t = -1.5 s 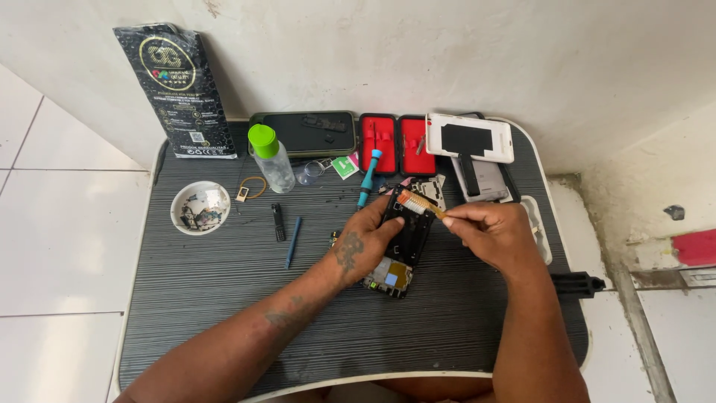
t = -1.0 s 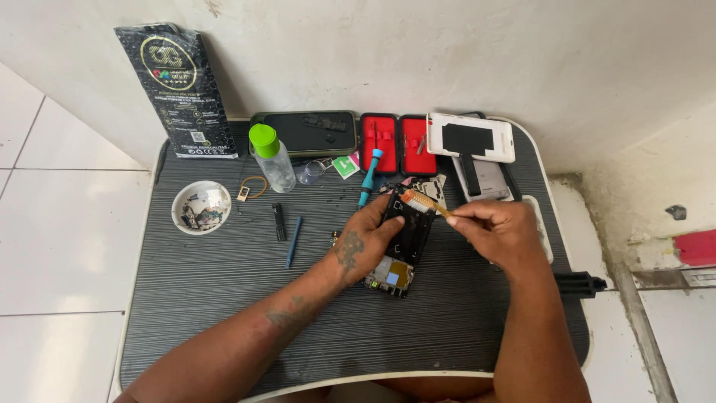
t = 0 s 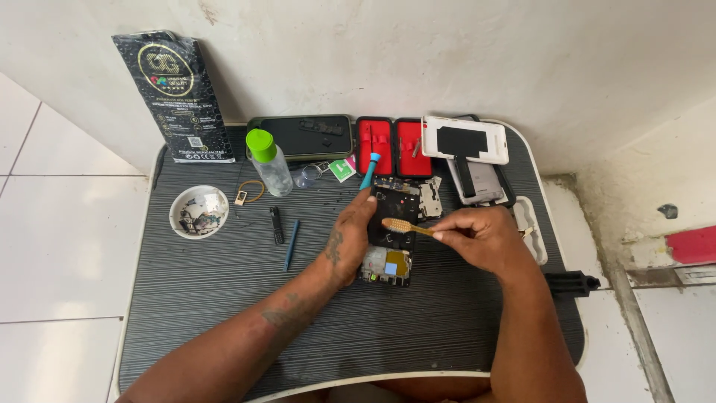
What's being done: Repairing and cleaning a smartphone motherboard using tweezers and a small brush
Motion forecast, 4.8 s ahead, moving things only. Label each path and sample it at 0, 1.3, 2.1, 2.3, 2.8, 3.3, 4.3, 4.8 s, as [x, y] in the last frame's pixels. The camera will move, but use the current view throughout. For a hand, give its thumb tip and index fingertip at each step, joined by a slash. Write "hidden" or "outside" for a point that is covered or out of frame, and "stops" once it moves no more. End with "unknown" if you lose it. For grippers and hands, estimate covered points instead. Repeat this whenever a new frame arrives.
orange toothbrush: [432, 233] [418, 247] [432, 242] [440, 233] [435, 231] [434, 233] [428, 243] [429, 245]
left hand: [369, 201]/[380, 190] [377, 189]/[388, 175] [378, 203]/[393, 187] [383, 199]/[398, 183] [383, 202]/[398, 186] [373, 202]/[392, 188] [375, 198]/[393, 186] [379, 201]/[398, 187]
right hand: [436, 236]/[432, 229] [421, 250]/[418, 247] [437, 245]/[432, 243] [445, 236]/[440, 234] [441, 234]/[438, 232] [440, 238]/[436, 233] [434, 245]/[427, 241] [433, 249]/[430, 248]

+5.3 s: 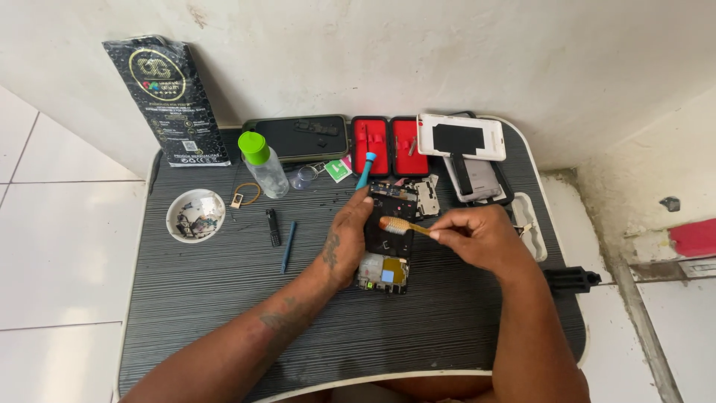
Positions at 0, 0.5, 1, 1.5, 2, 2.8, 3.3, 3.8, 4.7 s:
orange toothbrush: [428, 232] [431, 222] [429, 242] [444, 203] [445, 201] [452, 230] [446, 239] [437, 237] [439, 284]
black opened smartphone chassis: [388, 238] [388, 239] [389, 233] [390, 231] [391, 232] [400, 235] [404, 233] [402, 231] [401, 200]
left hand: [375, 202]/[395, 187] [375, 199]/[392, 185] [365, 200]/[376, 186] [360, 200]/[369, 186] [370, 199]/[383, 178] [386, 208]/[400, 184] [393, 211]/[403, 189] [380, 209]/[386, 197] [362, 196]/[359, 186]
right hand: [434, 235]/[431, 236] [437, 226]/[434, 224] [434, 245]/[427, 240] [448, 213]/[446, 191] [447, 214]/[443, 192] [447, 218]/[435, 194] [443, 221]/[434, 200] [439, 212]/[433, 200] [446, 211]/[458, 163]

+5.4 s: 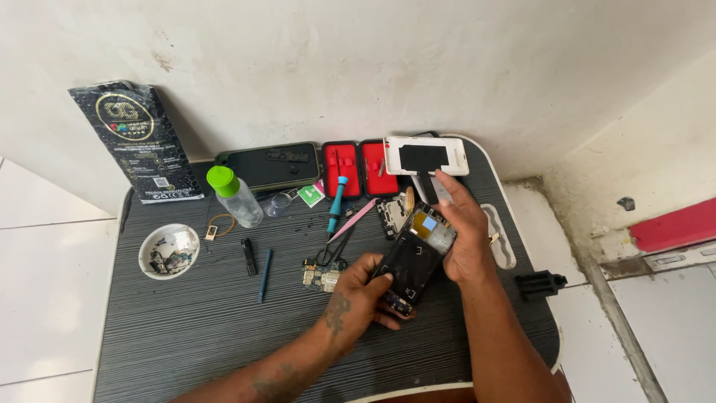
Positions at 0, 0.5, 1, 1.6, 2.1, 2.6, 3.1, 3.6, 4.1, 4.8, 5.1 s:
black opened smartphone chassis: [414, 259] [393, 234] [391, 243] [400, 228] [404, 234] [398, 243] [387, 261] [388, 263] [363, 277] stops
left hand: [392, 276]/[395, 271] [381, 265]/[380, 250] [387, 274]/[384, 257] [390, 277]/[381, 233] [394, 280]/[367, 225] [384, 270]/[350, 211] [361, 245]/[354, 205] [369, 251]/[365, 211] [330, 246]/[339, 197] [326, 242]/[330, 193] [326, 242]/[328, 194]
right hand: [441, 201]/[438, 173] [407, 233]/[399, 212] [401, 240]/[394, 222] [413, 224]/[411, 204] [414, 225]/[421, 183] [407, 232]/[408, 182] [398, 247]/[391, 199] [418, 237]/[408, 205] [359, 259]/[357, 241] [348, 289]/[346, 254] [345, 291]/[336, 252]

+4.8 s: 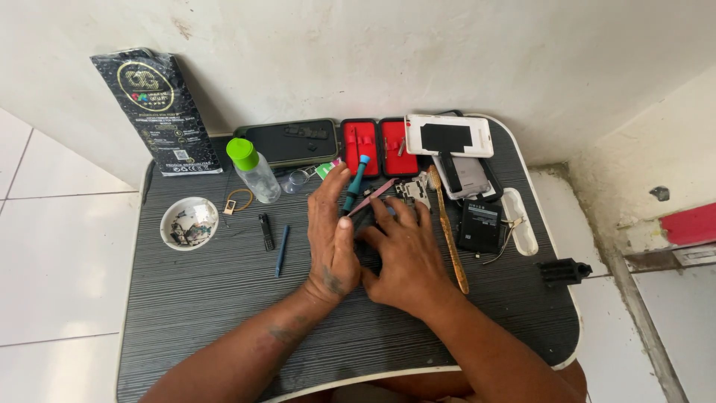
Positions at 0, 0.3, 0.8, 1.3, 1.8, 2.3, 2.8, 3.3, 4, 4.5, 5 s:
smartphone motherboard: hidden hidden [359, 256] [361, 256] [365, 251] [374, 242] [371, 245] [376, 233] [398, 220] [393, 215] [384, 203]
left hand: [342, 221]/[348, 170] [342, 220]/[346, 171] [340, 221]/[344, 172] [341, 219]/[343, 171] [345, 219]/[344, 174] [365, 218]/[354, 173] [354, 213]/[342, 171] [351, 212]/[342, 170] [383, 221]/[390, 210] [387, 224]/[389, 220] [374, 214]/[374, 213]
right hand: [362, 270]/[362, 235] [359, 272]/[351, 232] [364, 273]/[360, 238] [366, 272]/[361, 236] [371, 262]/[370, 231] [376, 255]/[374, 222] [376, 253]/[385, 239] [384, 237]/[391, 229] [403, 217]/[408, 214] [404, 212]/[408, 212] [448, 197]/[445, 181]

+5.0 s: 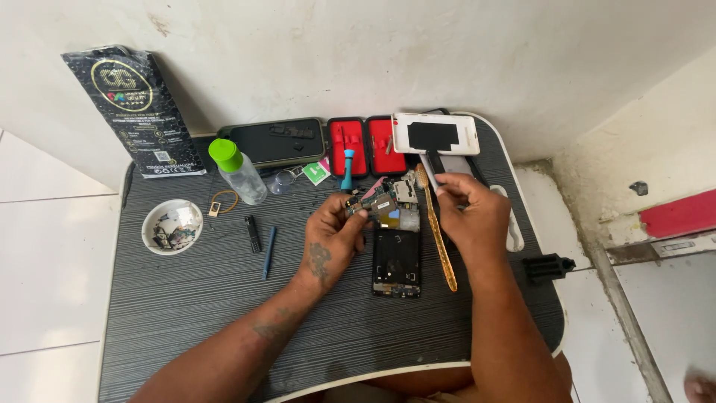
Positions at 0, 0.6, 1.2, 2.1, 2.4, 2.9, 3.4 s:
orange toothbrush: [436, 229] [425, 223] [425, 220] [402, 219] [398, 217] [404, 211] [405, 209]
smartphone motherboard: [373, 203] [372, 202] [372, 202] [355, 188] [358, 187] [357, 192] [363, 195]
left hand: [363, 213]/[363, 212] [364, 212]/[363, 210] [363, 210]/[364, 209] [351, 197]/[353, 188] [352, 201]/[359, 192] [349, 195]/[362, 190] [352, 197]/[365, 190]
right hand: [437, 195]/[433, 180] [422, 213]/[413, 191] [418, 215]/[419, 173] [392, 213]/[381, 194] [385, 215]/[376, 198] [399, 212]/[386, 189] [399, 208]/[389, 184]

